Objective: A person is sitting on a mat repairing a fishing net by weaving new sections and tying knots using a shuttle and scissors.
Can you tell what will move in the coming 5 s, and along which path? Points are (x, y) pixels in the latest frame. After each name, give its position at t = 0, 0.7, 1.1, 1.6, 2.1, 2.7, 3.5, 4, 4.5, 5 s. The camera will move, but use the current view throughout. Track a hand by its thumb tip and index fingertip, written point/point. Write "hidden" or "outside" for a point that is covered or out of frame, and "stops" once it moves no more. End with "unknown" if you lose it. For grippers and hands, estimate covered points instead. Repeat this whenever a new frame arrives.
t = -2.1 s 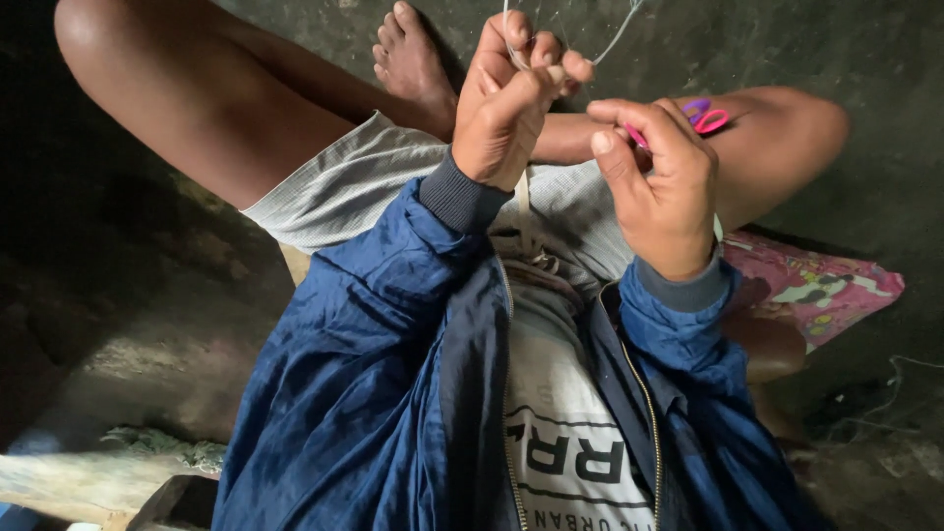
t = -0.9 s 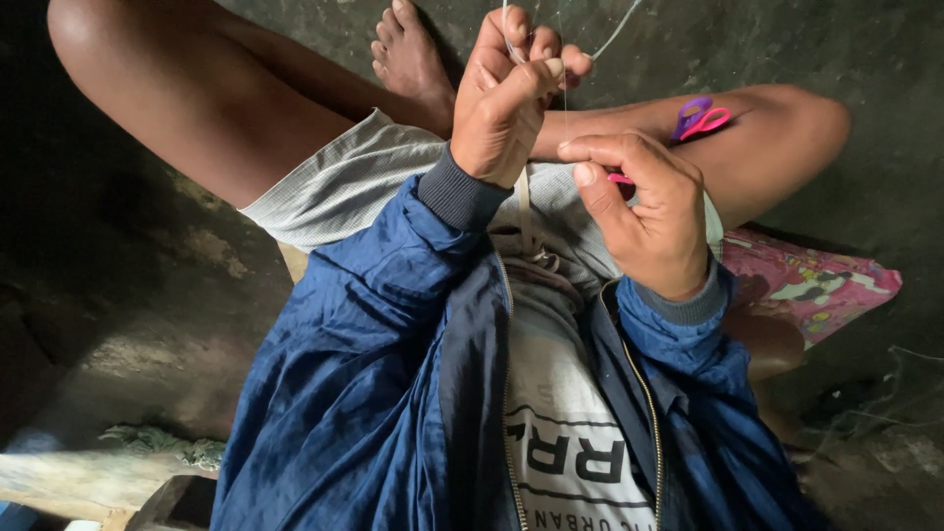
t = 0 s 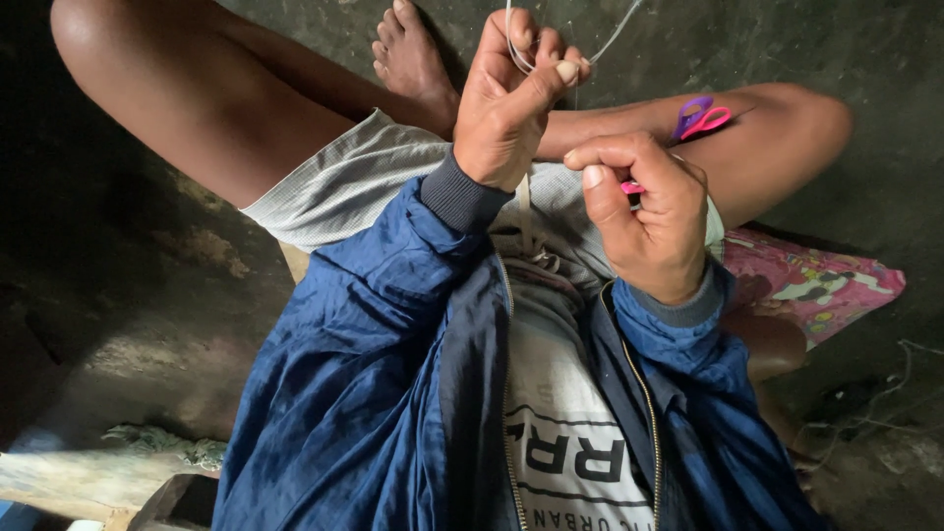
pink netting shuttle: (634, 187) (650, 192) (671, 193) (648, 203) (642, 210) (647, 170) (653, 104) (629, 91) (879, 130) (736, 149)
fishing net with gray weighted cord: (561, 71) (560, 75) (563, 82) (562, 82) (562, 82) (547, 74) (555, 78) (566, 92) (556, 86) (556, 95)
left hand: (569, 71)/(525, 55) (570, 76)/(522, 68) (581, 85)/(526, 79) (580, 85)/(527, 77) (580, 85)/(527, 79) (568, 74)/(515, 64) (550, 52)/(519, 61) (563, 60)/(532, 64) (527, 62)/(512, 58) (540, 84)/(522, 66)
right hand: (591, 167)/(576, 162) (609, 167)/(592, 154) (628, 168)/(615, 144) (604, 174)/(591, 152) (605, 174)/(585, 169) (615, 161)/(595, 125) (643, 104)/(648, 91) (643, 78)/(635, 78) (840, 138)/(830, 108) (690, 150)/(672, 144)

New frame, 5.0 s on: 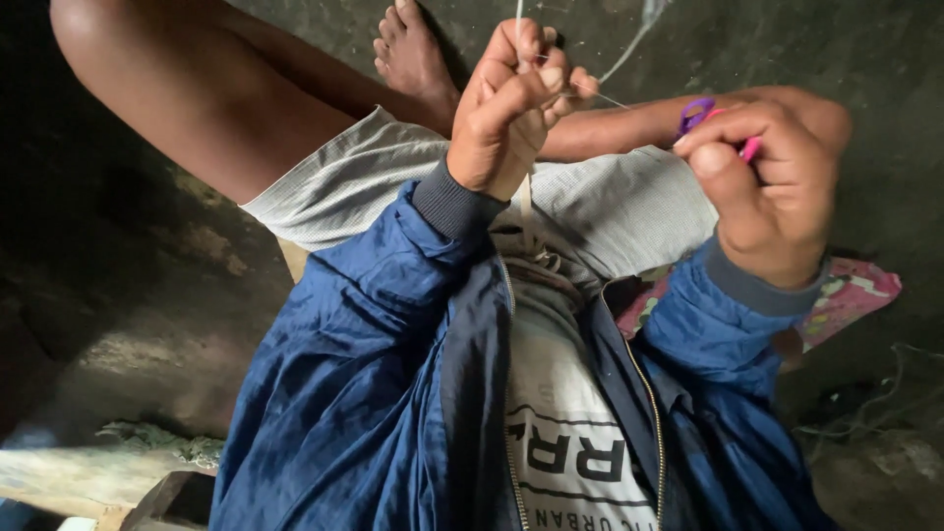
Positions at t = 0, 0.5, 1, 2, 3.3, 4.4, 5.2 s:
pink netting shuttle: (749, 149) (816, 128) (786, 139) (735, 126) (606, 94) (937, 266) (653, 174)
fishing net with gray weighted cord: (568, 91) (608, 115) (590, 117) (586, 107) (587, 95) (588, 106) (585, 109)
left hand: (552, 80)/(534, 61) (580, 96)/(604, 100) (556, 71)/(568, 70) (554, 54)/(564, 91) (574, 60)/(572, 72) (582, 50)/(565, 92) (571, 51)/(567, 74)
right hand: (703, 149)/(683, 142) (776, 139)/(762, 133) (754, 151)/(735, 148) (704, 114)/(705, 124) (628, 94)/(631, 88) outside/(843, 254) (653, 167)/(640, 164)

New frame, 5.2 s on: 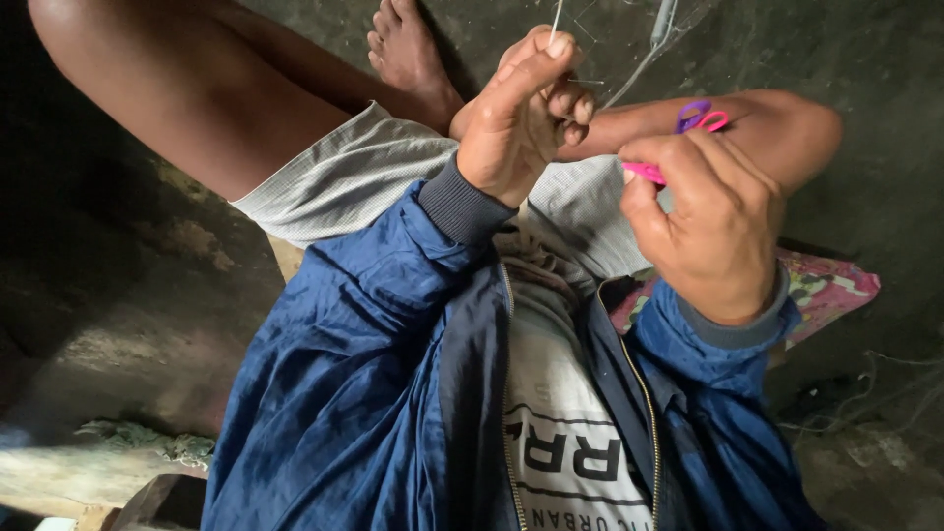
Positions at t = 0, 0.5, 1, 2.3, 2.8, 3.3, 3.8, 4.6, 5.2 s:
pink netting shuttle: (647, 173) (612, 203) (585, 202) (534, 98) (477, 79) (483, 85) (505, 101) (523, 115) (528, 118)
pink and purple scissors: (698, 121) (698, 121) (698, 121) (698, 121) (724, 123) (760, 121) (791, 119) (661, 71) (658, 81)
fishing net with gray weighted cord: (581, 106) (590, 110) (587, 107) (553, 33) (510, 18) (520, 27) (550, 44) (569, 68) (570, 73)
left hand: (568, 48)/(564, 71) (603, 96)/(607, 90) (594, 80)/(603, 83) (519, 29)/outside outside (479, 6)/outside (503, 22)/(500, 15) (530, 41)/(528, 25) (539, 46)/(533, 29)
right hand: (647, 166)/(634, 163) (621, 200)/(599, 186) (582, 195)/(567, 179) (618, 116)/(625, 101) (635, 138)/(642, 131) (682, 138)/(704, 131) (771, 114)/(787, 111) (611, 42)/(610, 57) (597, 60)/(635, 54)

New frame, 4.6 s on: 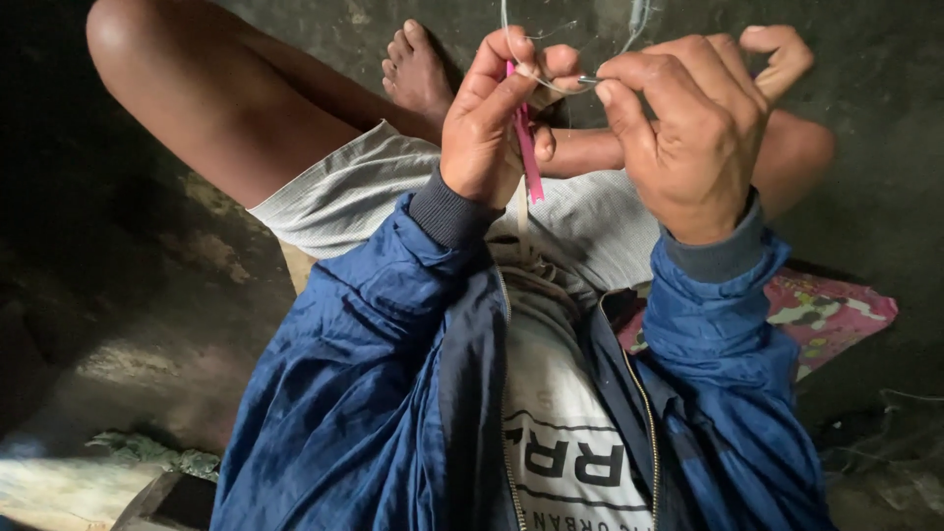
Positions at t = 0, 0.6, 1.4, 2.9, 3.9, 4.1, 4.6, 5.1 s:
pink netting shuttle: (525, 133) (530, 135) (537, 140) (534, 136) (560, 149) (539, 161) (561, 177) (565, 174)
pink and purple scissors: (649, 91) (638, 101) (630, 91) (597, 157) (633, 191) (652, 178) (633, 164) (639, 150)
fishing net with gray weighted cord: (568, 90) (569, 95) (572, 91) (583, 90) (620, 118) (569, 126) (596, 125) (604, 128)
left hand: (531, 66)/(530, 51) (540, 70)/(535, 56) (552, 77)/(552, 63) (545, 73)/(542, 55) (572, 74)/(564, 85) (563, 112)/(534, 100) (595, 126)/(554, 119) (599, 132)/(561, 124)
right hand: (605, 66)/(604, 80) (593, 82)/(627, 77) (591, 79)/(620, 66) (670, 70)/(612, 70) (670, 138)/(655, 131) (711, 158)/(719, 133) (636, 155)/(635, 137) (620, 133)/(634, 134)

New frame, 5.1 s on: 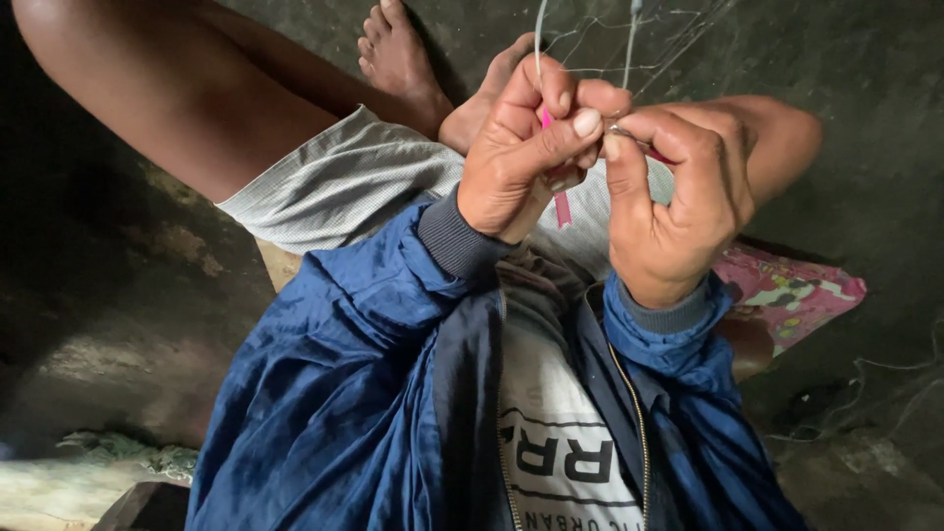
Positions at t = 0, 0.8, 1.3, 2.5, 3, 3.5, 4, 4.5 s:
pink netting shuttle: (556, 167) (555, 164) (554, 164) (528, 143) (506, 158) (481, 80) (522, 64) (513, 81)
pink and purple scissors: (653, 153) (651, 158) (649, 161) (700, 128) (602, 95) (644, 158) (633, 164) (629, 163)
fishing net with gray weighted cord: (597, 118) (597, 115) (598, 118) (566, 103) (559, 101) (618, 79) (616, 107) (615, 91)
left hand: (592, 122)/(552, 114) (594, 122)/(560, 115) (594, 127)/(556, 116) (556, 96)/(515, 83) (524, 93)/(491, 78) (493, 3)/(470, 1) outside (516, 18)/(504, 1)
right hand: (616, 125)/(630, 126) (617, 124)/(649, 114) (613, 132)/(643, 119) (769, 60)/(739, 65) outside (695, 90)/(688, 84) (690, 97)/(672, 102) (685, 103)/(680, 106)

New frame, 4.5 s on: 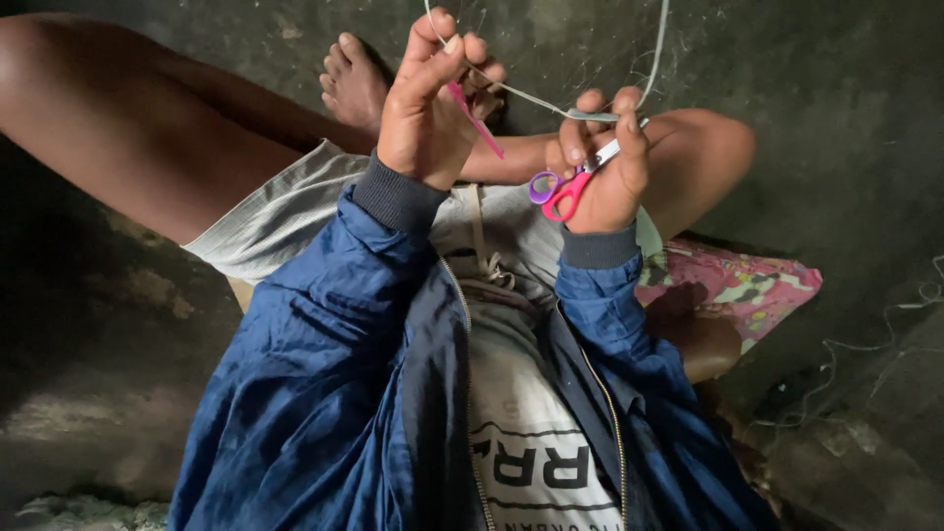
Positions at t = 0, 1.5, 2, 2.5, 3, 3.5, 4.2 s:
pink netting shuttle: (466, 106) (504, 153) stops
pink and purple scissors: (581, 174) (570, 180) (578, 183) (601, 149) (601, 146) (603, 141) (597, 151)
left hand: (463, 49)/(450, 35) (533, 115)/(532, 104) (539, 112)/(530, 89) (539, 109)/(531, 90) (539, 110)/(530, 92) (542, 116)/(532, 96) (543, 121)/(531, 101)
right hand: (625, 117)/(621, 120) (621, 115)/(594, 107) (586, 159)/(582, 142) (581, 141)/(583, 126) (579, 130)/(577, 121) (567, 130)/(579, 131) (566, 128)/(576, 119)

